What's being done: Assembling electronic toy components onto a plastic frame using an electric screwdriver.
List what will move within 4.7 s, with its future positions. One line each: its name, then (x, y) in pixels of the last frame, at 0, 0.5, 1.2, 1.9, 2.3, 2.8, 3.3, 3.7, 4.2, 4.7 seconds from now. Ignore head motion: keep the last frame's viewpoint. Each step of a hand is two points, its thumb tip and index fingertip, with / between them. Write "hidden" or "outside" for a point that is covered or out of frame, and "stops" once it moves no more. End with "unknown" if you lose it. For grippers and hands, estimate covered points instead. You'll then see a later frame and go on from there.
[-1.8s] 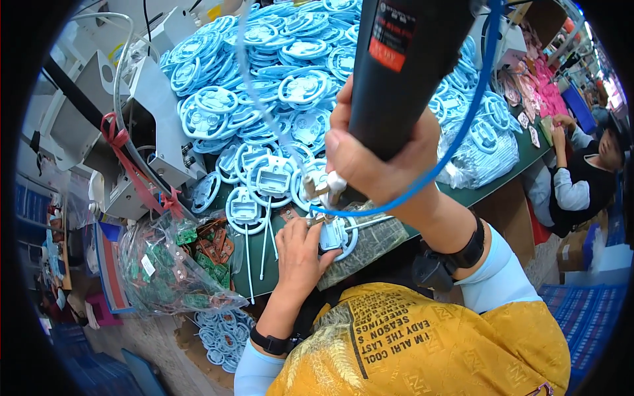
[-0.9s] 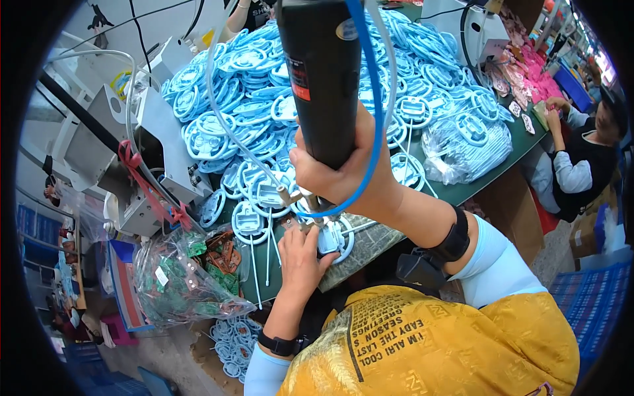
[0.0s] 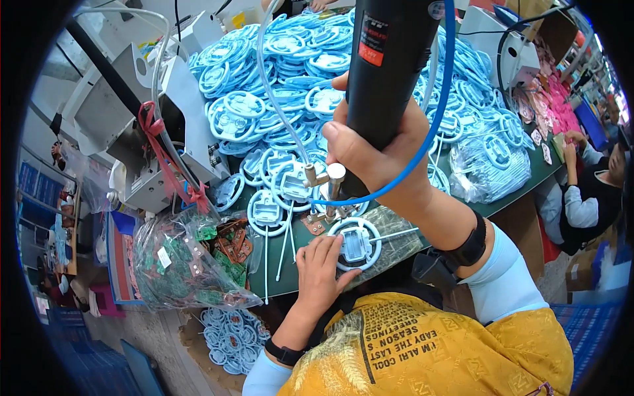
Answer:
black electric screwdriver: (381, 89) (374, 97) (373, 95) (432, 81) (441, 95) (426, 116) (427, 88) (368, 88) (383, 97) (435, 77)
light blue round plastic toy frame with stick: (355, 244) (354, 243) (351, 242) (348, 232) (335, 228) (338, 231) (335, 237) (335, 237) (335, 237) (341, 235)
left hand: (355, 272)/(340, 238) (356, 274)/(343, 239) (356, 274)/(343, 238) (353, 262)/(336, 225) (345, 252)/(323, 214) (349, 253)/(329, 214) (330, 243)/(325, 235) (311, 250)/(299, 238) (327, 246)/(319, 233) (352, 255)/(333, 214)
right hand: (329, 131)/(336, 84) (331, 139)/(335, 100) (320, 138)/(338, 105) (370, 112)/(373, 55) (380, 131)/(385, 74) (362, 156)/(372, 110) (344, 117)/(346, 48) (304, 126)/(307, 59) (320, 133)/(319, 73) (387, 94)/(397, 63)

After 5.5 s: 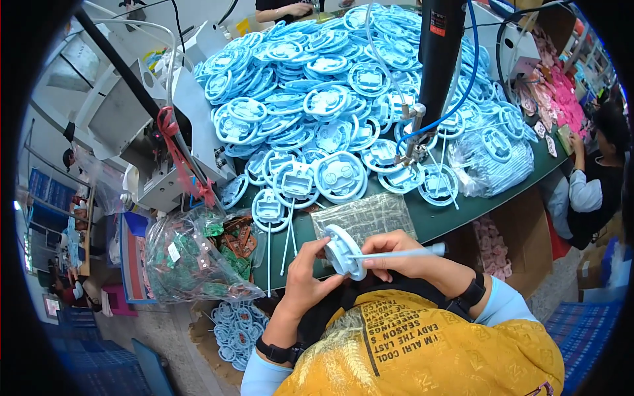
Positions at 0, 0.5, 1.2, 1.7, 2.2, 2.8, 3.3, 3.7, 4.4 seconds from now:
light blue round plastic toy frame with stick: (343, 252) (344, 255) (346, 265) (345, 247) (343, 239) (344, 238) (344, 234) stops
left hand: (343, 272)/(328, 239) (334, 273)/(333, 241) (340, 286)/(336, 252) (334, 269)/(325, 230) (342, 270)/(320, 227) (341, 262)/(340, 223) (341, 253)/(336, 224) (335, 247)/(327, 219) (340, 245)/(331, 218)
right hand: (364, 263)/(359, 264) (365, 259)/(358, 259) (369, 254)/(369, 258) (377, 243)/(369, 246) (373, 242)/(367, 245) (363, 252)/(359, 255) (358, 255)/(352, 253) (353, 252)/(349, 248) (359, 247)/(356, 243)

